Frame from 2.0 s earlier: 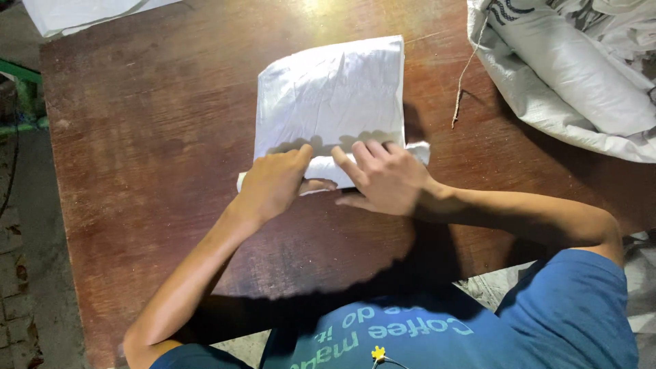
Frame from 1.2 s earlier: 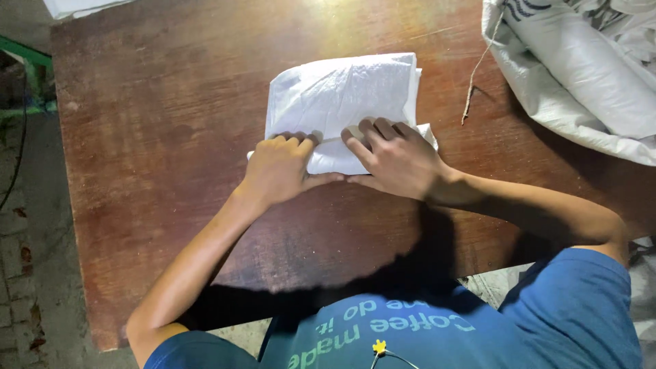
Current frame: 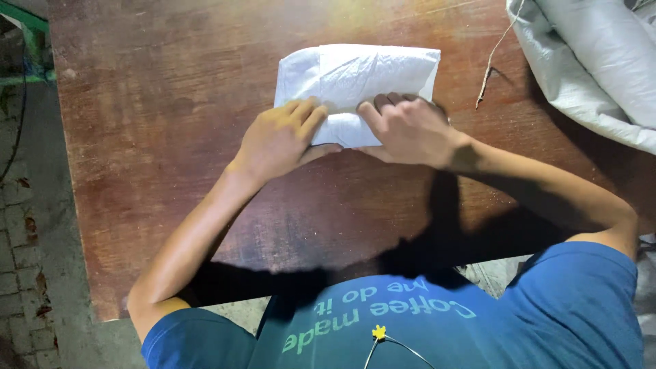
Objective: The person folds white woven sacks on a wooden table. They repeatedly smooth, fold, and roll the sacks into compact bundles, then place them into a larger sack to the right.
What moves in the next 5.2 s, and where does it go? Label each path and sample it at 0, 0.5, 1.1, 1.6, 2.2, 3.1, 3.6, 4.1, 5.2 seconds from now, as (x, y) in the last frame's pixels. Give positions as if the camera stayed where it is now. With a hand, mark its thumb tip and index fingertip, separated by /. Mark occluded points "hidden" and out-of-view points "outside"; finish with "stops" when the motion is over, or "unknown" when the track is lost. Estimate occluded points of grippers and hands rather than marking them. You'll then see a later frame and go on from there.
plain white woven sack: (355, 100) (354, 112) (345, 131) (362, 116) (352, 113) (605, 37) (591, 21) (613, 22) (595, 38)
left hand: (337, 155)/(320, 112) (335, 161)/(324, 114) (341, 173)/(323, 125) (345, 143)/(328, 118) (337, 147)/(322, 95) unknown
right hand: (359, 146)/(373, 112) (359, 162)/(370, 117) (366, 169)/(378, 129) (374, 117)/(395, 88) (368, 141)/(376, 81) (625, 89)/outside (593, 72)/outside outside (623, 58)/outside

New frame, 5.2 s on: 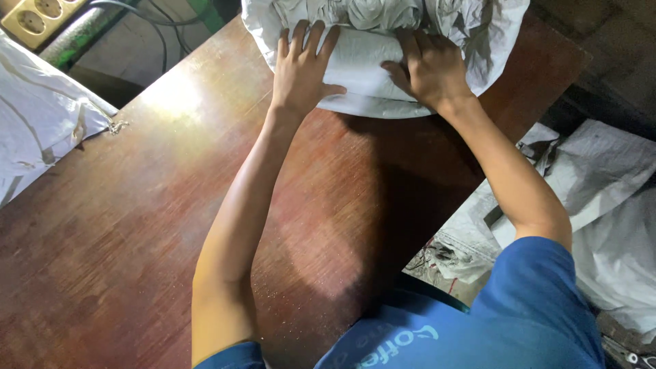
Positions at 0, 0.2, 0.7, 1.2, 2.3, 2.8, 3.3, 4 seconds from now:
plain white woven sack: (364, 59) (362, 61) (377, 60) (379, 65) (321, 51) stops
white woven sack with gear logo and lettering: (41, 113) (41, 113) (41, 113) (41, 113) (41, 113) outside outside outside
left hand: (343, 96)/(335, 29) (340, 95)/(332, 33) (351, 94)/(344, 31) (374, 98)/(371, 34) (88, 198)/(70, 196) (61, 199)/(21, 198) (22, 186)/outside outside
right hand: (383, 65)/(403, 34) (384, 61)/(403, 49) (399, 72)/(415, 39) (384, 81)/(407, 36) (76, 110)/(79, 58) (60, 83)/(64, 83) (47, 78)/(47, 88) (69, 120)/(65, 125)

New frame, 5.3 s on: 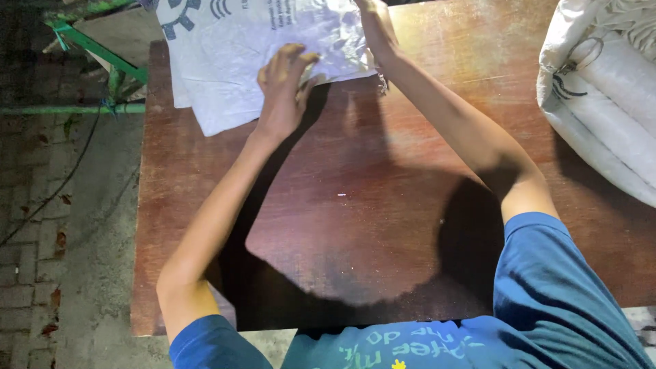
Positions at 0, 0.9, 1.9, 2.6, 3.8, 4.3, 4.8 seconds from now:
white woven sack with gear logo and lettering: (282, 51) (375, 117) (377, 123) (389, 117) (390, 66) (388, 78) (401, 86)
flat white woven sack: (184, 77) (243, 33) stops
left hand: (316, 79)/(317, 58) (253, 99)/(268, 94) (269, 105)/(257, 81) (274, 134)/(292, 109) (283, 91)/(265, 84) (294, 80)/(277, 96) (304, 73)/(284, 77)
right hand: outside (480, 149)/(474, 124) (471, 83)/(471, 63) (501, 110)/(486, 92) (485, 78)/(475, 88) (514, 90)/(527, 83) (437, 136)/(440, 95)

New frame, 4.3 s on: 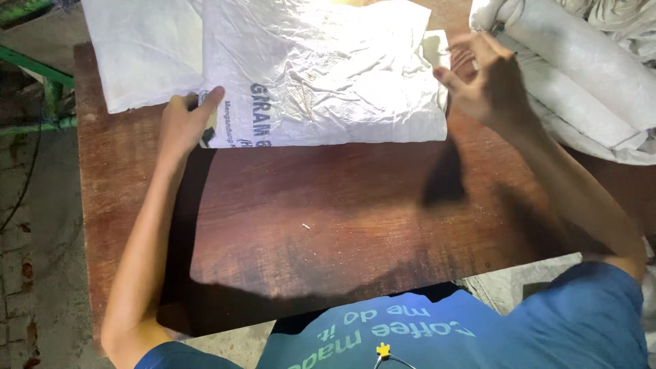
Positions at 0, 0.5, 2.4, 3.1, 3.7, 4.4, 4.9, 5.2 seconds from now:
white woven sack with gear logo and lettering: (323, 74) (330, 81) (354, 109) (354, 86) (347, 88) (336, 95) (334, 97) (352, 99)
left hand: (218, 90)/(208, 107) (228, 81)/(210, 88) (316, 5)/outside (333, 201)/(345, 176) (325, 190)/(335, 170) (347, 196)/(342, 166) (341, 190)/(332, 181) (348, 206)/(341, 166)
right hand: (436, 73)/(449, 63) (370, 129)/(369, 85) (380, 208)/(359, 189) (368, 189)/(362, 169) (377, 184)/(364, 167) (370, 174)/(360, 167) (366, 186)/(356, 160) (371, 186)/(365, 167)

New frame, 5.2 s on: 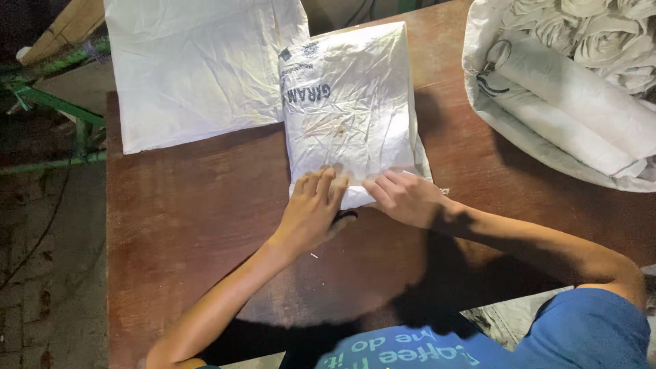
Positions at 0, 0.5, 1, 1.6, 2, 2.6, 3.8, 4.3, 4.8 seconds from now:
white woven sack with gear logo and lettering: (354, 118) (350, 119) (352, 120) (341, 126) (352, 129) (350, 128) (353, 132) stops
left hand: (353, 218)/(345, 180) (345, 206)/(336, 184) (352, 210)/(332, 178) (337, 211)/(330, 186) (345, 210)/(334, 181) (343, 206)/(331, 178) (344, 205)/(327, 177) (348, 208)/(328, 181) (352, 207)/(335, 171)
right hand: (374, 199)/(369, 181) (368, 209)/(371, 179) (371, 205)/(386, 187) (368, 208)/(369, 179) (371, 213)/(376, 187) (372, 216)/(363, 180) (367, 207)/(367, 173) (369, 208)/(371, 175) (367, 202)/(370, 167)

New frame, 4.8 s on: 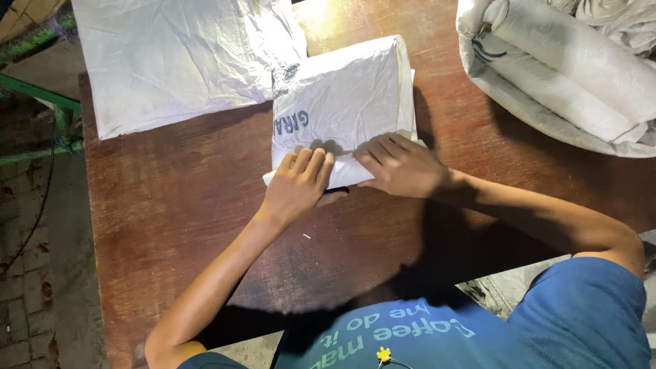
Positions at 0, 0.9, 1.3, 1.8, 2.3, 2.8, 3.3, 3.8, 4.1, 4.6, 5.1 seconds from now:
white woven sack with gear logo and lettering: (343, 115) (342, 127) (347, 133) (348, 138) (351, 139) (351, 136) (350, 136) (344, 128) (344, 131) (359, 156) (355, 157)
left hand: (344, 191)/(325, 154) (343, 194)/(329, 158) (343, 197)/(335, 164) (339, 200)/(332, 170) (344, 199)/(331, 173) (341, 197)/(329, 169) (341, 196)/(328, 170) (341, 188)/(326, 157) (337, 187)/(325, 151) (337, 181)/(346, 158) (354, 196)/(345, 157)
right hand: (360, 185)/(361, 148) (359, 189)/(360, 152) (363, 190)/(362, 156) (383, 171)/(371, 161) (392, 133)/(374, 121) (409, 109)/(378, 98) (404, 117)/(377, 100) (367, 181)/(367, 150) (367, 180)/(368, 145) (382, 190)/(380, 169) (371, 195)/(373, 152)

